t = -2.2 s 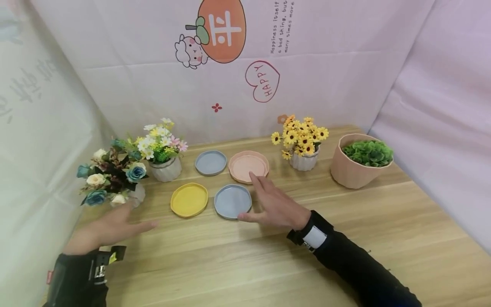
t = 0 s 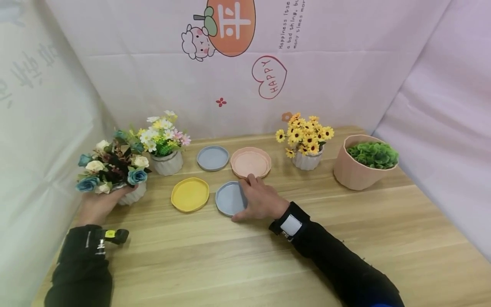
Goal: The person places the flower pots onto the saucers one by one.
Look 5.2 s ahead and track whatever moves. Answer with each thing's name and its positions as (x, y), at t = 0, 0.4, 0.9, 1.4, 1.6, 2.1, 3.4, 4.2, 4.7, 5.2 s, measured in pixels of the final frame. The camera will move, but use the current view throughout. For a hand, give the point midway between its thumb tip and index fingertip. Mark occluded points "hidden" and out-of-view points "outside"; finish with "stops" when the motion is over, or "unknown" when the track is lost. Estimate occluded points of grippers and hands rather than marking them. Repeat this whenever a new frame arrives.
white pot of blue and cream roses: (119, 171) (119, 174) (120, 176) (122, 179) (123, 180) (127, 183) (130, 191) (136, 193) (139, 194) (144, 194)
blue-gray saucer: (233, 199) (233, 199) (234, 199) (234, 200) (235, 200) (236, 203) (235, 213) (234, 215) stops
left hand: (125, 171) (128, 172) (127, 179) (121, 187) (120, 190) (115, 197) (117, 202) (122, 209) (124, 208) unknown
right hand: (240, 201) (240, 201) (241, 202) (241, 202) (241, 201) (242, 205) (242, 215) (242, 216) stops

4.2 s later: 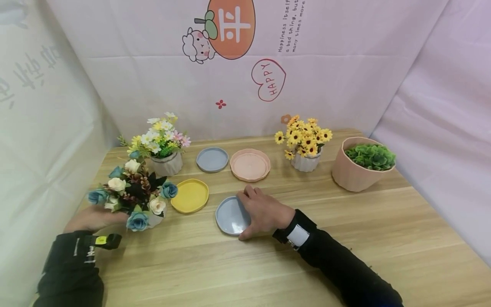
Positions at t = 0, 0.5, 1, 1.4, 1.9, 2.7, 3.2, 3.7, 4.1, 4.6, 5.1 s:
white pot of blue and cream roses: (136, 194) (139, 194) (144, 194) (148, 194) (151, 193) (162, 195) (169, 197) (176, 200) (181, 202) (187, 205) (191, 206)

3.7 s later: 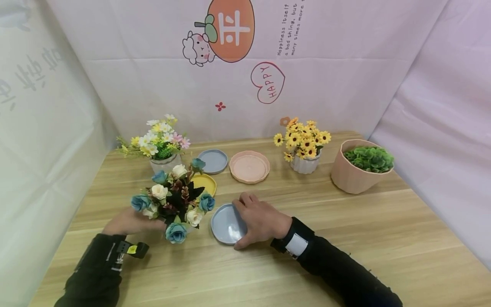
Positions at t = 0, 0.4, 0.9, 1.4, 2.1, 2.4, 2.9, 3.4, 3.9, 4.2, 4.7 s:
white pot of blue and cream roses: (175, 201) (180, 203) (186, 206) (190, 208) (190, 206) (188, 205) (190, 205) (193, 208) (196, 209) stops
blue-gray saucer: (230, 224) (230, 224) (230, 224) (230, 224) (230, 224) (229, 224) (228, 225) (227, 227) (222, 231) (222, 234) (220, 235)
left hand: (168, 211) (175, 213) (182, 216) (185, 217) (186, 215) (184, 213) (185, 213) (188, 214) (191, 215) stops
right hand: (237, 225) (237, 225) (237, 225) (237, 224) (237, 225) (236, 225) (235, 227) (234, 228) (230, 232) (225, 230) (226, 228)

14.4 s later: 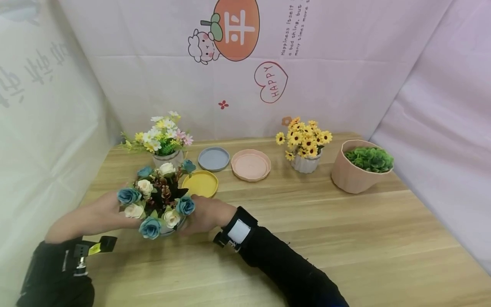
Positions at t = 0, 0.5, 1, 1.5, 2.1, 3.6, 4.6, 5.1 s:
left hand: (153, 194) (149, 190) (152, 186) (168, 194) (212, 202) (204, 181) stops
right hand: (181, 226) (190, 212) (198, 198) (208, 185) (239, 155) (320, 146) (307, 145) unknown

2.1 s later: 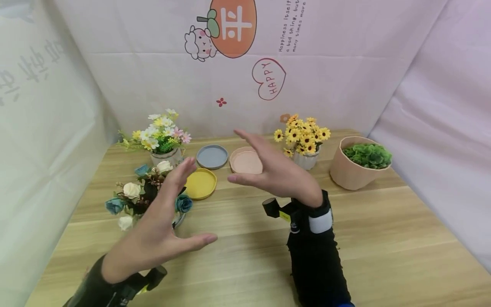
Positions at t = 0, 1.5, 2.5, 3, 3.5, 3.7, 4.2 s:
left hand: (209, 199) (202, 179) (202, 180) (201, 179) (203, 181) (204, 183) (206, 186)
right hand: (236, 153) (318, 143) (305, 142) unknown

